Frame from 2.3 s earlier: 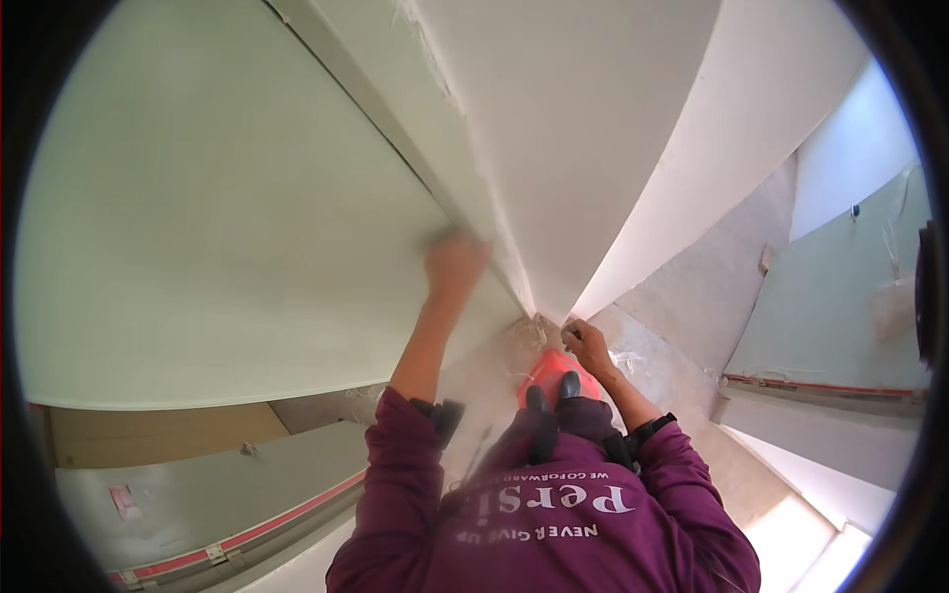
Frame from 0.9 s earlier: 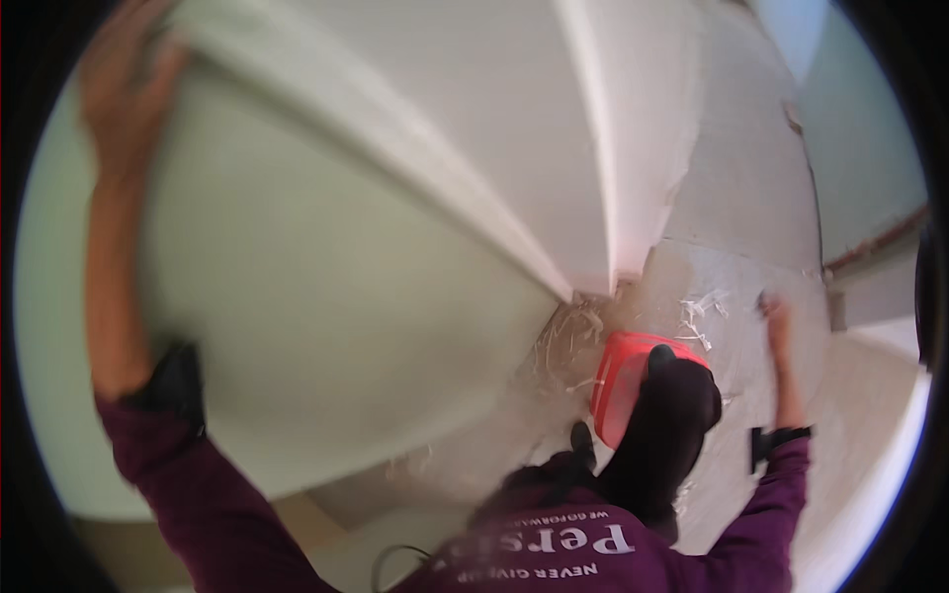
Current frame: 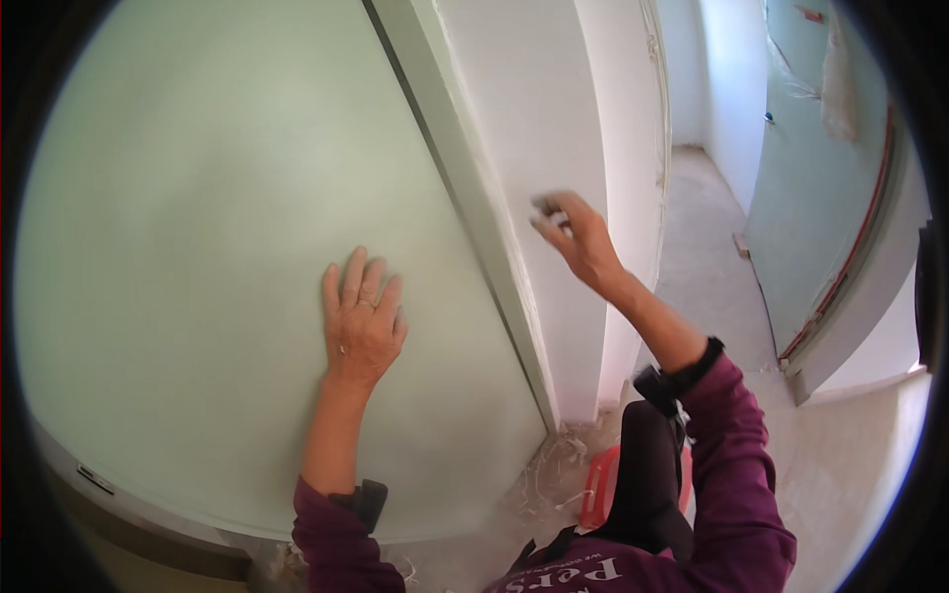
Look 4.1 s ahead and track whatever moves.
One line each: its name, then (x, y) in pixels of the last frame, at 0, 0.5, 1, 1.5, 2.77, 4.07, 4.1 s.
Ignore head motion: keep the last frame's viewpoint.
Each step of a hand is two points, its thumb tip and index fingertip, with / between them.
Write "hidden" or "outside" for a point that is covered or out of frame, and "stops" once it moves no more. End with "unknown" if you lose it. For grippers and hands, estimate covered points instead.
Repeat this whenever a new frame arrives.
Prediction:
small dark scraper blade: (552, 212) (499, 153) (500, 160) (501, 161) (514, 211) (494, 200) (493, 200)
left hand: (387, 307)/(392, 280) (383, 310)/(389, 305) (384, 310)/(390, 308) (382, 308)/(387, 312) (412, 326)/(416, 323) (483, 207)/(480, 223) (483, 207)/(481, 222)
right hand: (539, 222)/(541, 205) (481, 160)/(484, 154) (483, 159)/(488, 156) (493, 167)/(491, 165) (517, 203)/(522, 208) (491, 187)/(494, 211) (489, 189)/(493, 212)

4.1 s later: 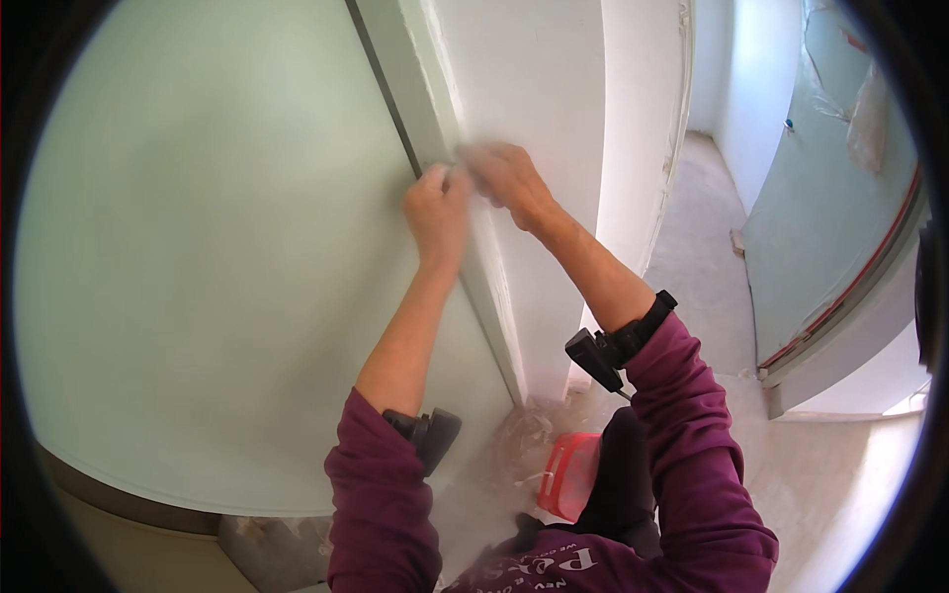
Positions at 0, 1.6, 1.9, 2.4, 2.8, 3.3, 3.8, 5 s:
small dark scraper blade: (469, 166) (505, 232) (483, 175) (485, 171) (481, 156) (488, 153) (506, 163) (495, 190)
strip of white masking tape: (458, 175) (500, 243) (501, 245) (495, 245) (499, 238) (494, 238) (494, 236) (506, 252)
left hand: (458, 173)/(455, 189) (498, 237)/(488, 265) (495, 244)/(491, 264) (490, 243)/(484, 267) (497, 236)/(488, 263) (495, 239)/(484, 264) (493, 239)/(486, 261) (508, 253)/(500, 276)
right hand: (465, 154)/(468, 179) (491, 206)/(497, 229) (473, 178)/(482, 187) (481, 174)/(485, 182) (478, 162)/(486, 165) (478, 155)/(491, 162) (494, 168)/(498, 169) (480, 200)/(482, 185)

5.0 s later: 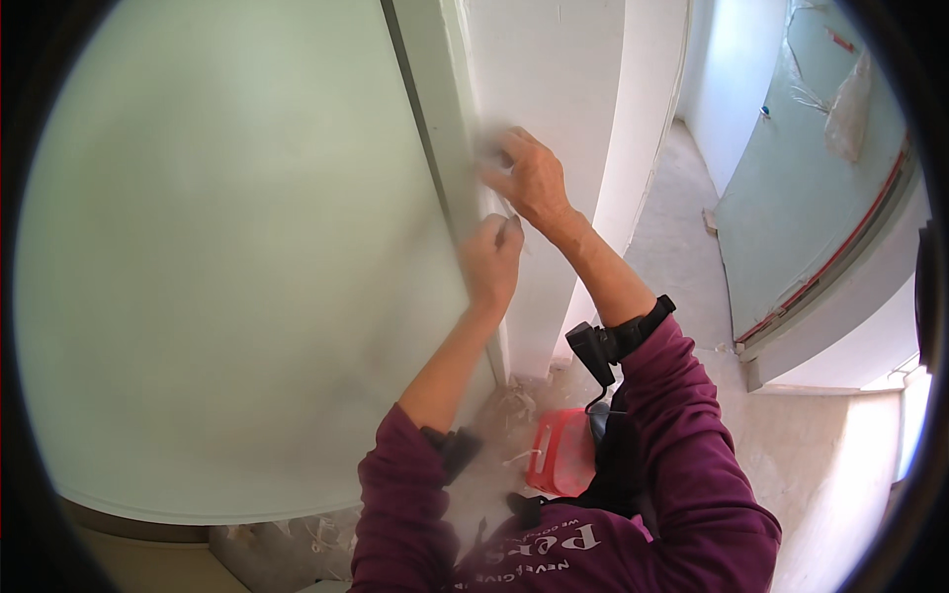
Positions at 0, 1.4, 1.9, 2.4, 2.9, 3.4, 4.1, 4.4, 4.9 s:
small dark scraper blade: (501, 157) (500, 159) (497, 157) (491, 156) (489, 157) (491, 160) (477, 165) (473, 158) (478, 148)
left hand: (512, 221)/(504, 245) (505, 222)/(494, 244) (468, 219)/(460, 211) (434, 206)/(438, 192) (446, 164)/(465, 141) (444, 149)/(453, 143) (446, 153)/(447, 156) (438, 135)/(448, 115) (416, 192)/(422, 171)
right hand: (485, 167)/(487, 152) (481, 164)/(500, 165) (475, 164)/(477, 163) (475, 162)/(482, 153) (475, 168)/(476, 163) (474, 165)/(476, 164) (460, 174)/(471, 163) (465, 166)/(475, 165) (468, 151)/(480, 153)

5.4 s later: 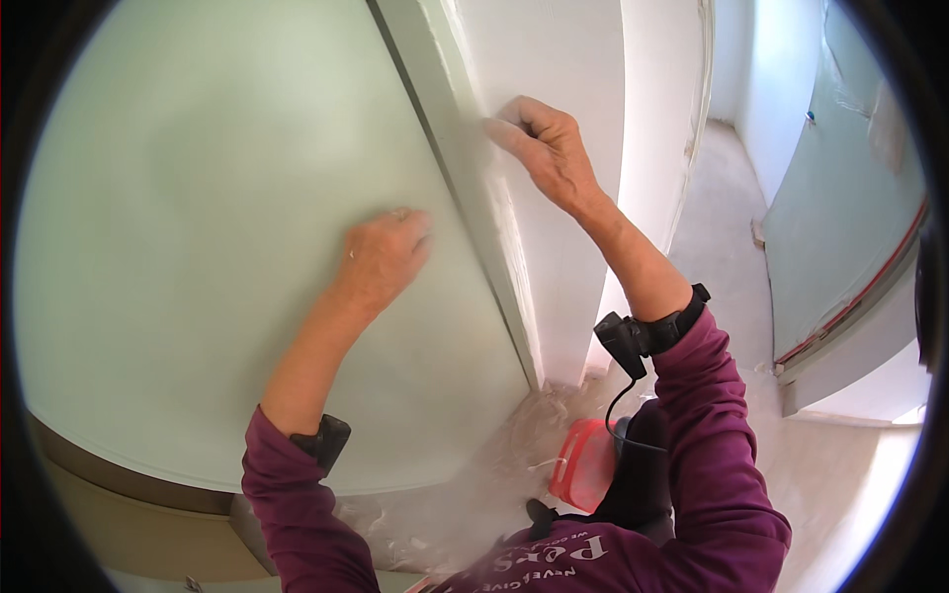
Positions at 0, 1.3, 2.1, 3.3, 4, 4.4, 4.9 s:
small dark scraper blade: (512, 125) (500, 153) (504, 149) (491, 70) (501, 61) (494, 81) (517, 83)
left hand: (421, 235)/(420, 229) (411, 332)/(408, 333) (408, 359)/(406, 361) (386, 388)/(384, 390) (380, 393)/(379, 392) (382, 398)/(380, 397) (369, 407)/(367, 405)
right hand: (495, 131)/(500, 136) (488, 156)/(504, 152) (491, 150)/(506, 147) (479, 80)/(489, 74) (492, 66)/(510, 67) (488, 85)/(502, 80) (500, 85)/(522, 76)

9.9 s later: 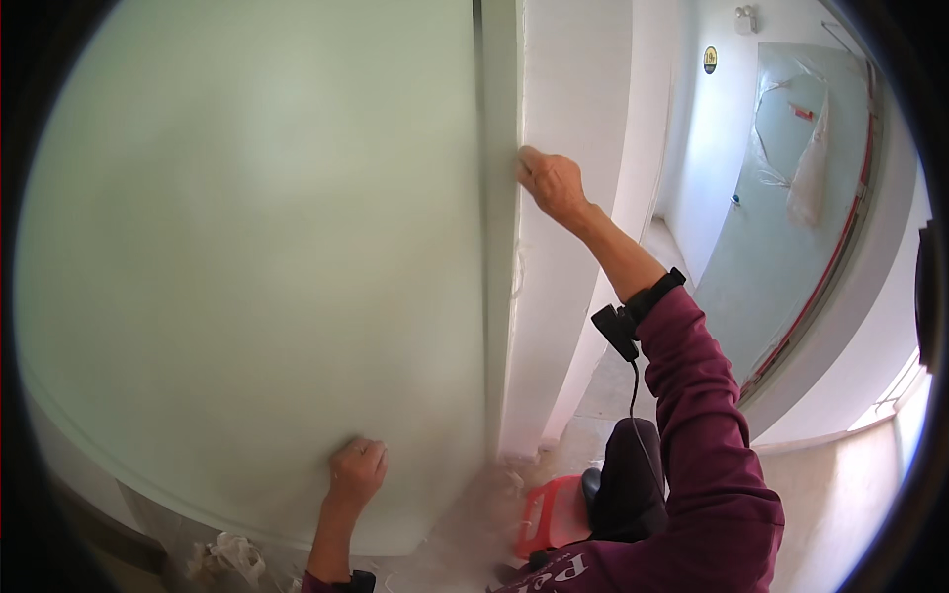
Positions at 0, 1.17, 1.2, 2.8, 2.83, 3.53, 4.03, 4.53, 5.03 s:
small dark scraper blade: (523, 165) (512, 157) (517, 157) (507, 157) (502, 177) (485, 278) (453, 264) (450, 267) (453, 271)
left hand: (380, 452)/(379, 453) (356, 470)/(352, 466) (358, 471)/(353, 467) (347, 356)/(350, 348) (349, 360)/(353, 353) (399, 390)/(401, 382) (387, 369)/(392, 361) (425, 291)/(435, 254) (421, 279)/(429, 260)
right hand: (520, 157)/(535, 164) (502, 163)/(518, 174) (503, 164)/(520, 175) (481, 171)/(484, 134) (479, 196)/(480, 154) (475, 278)/(476, 261) (454, 264)/(455, 252) (451, 276)/(458, 266) (451, 278)/(459, 267)

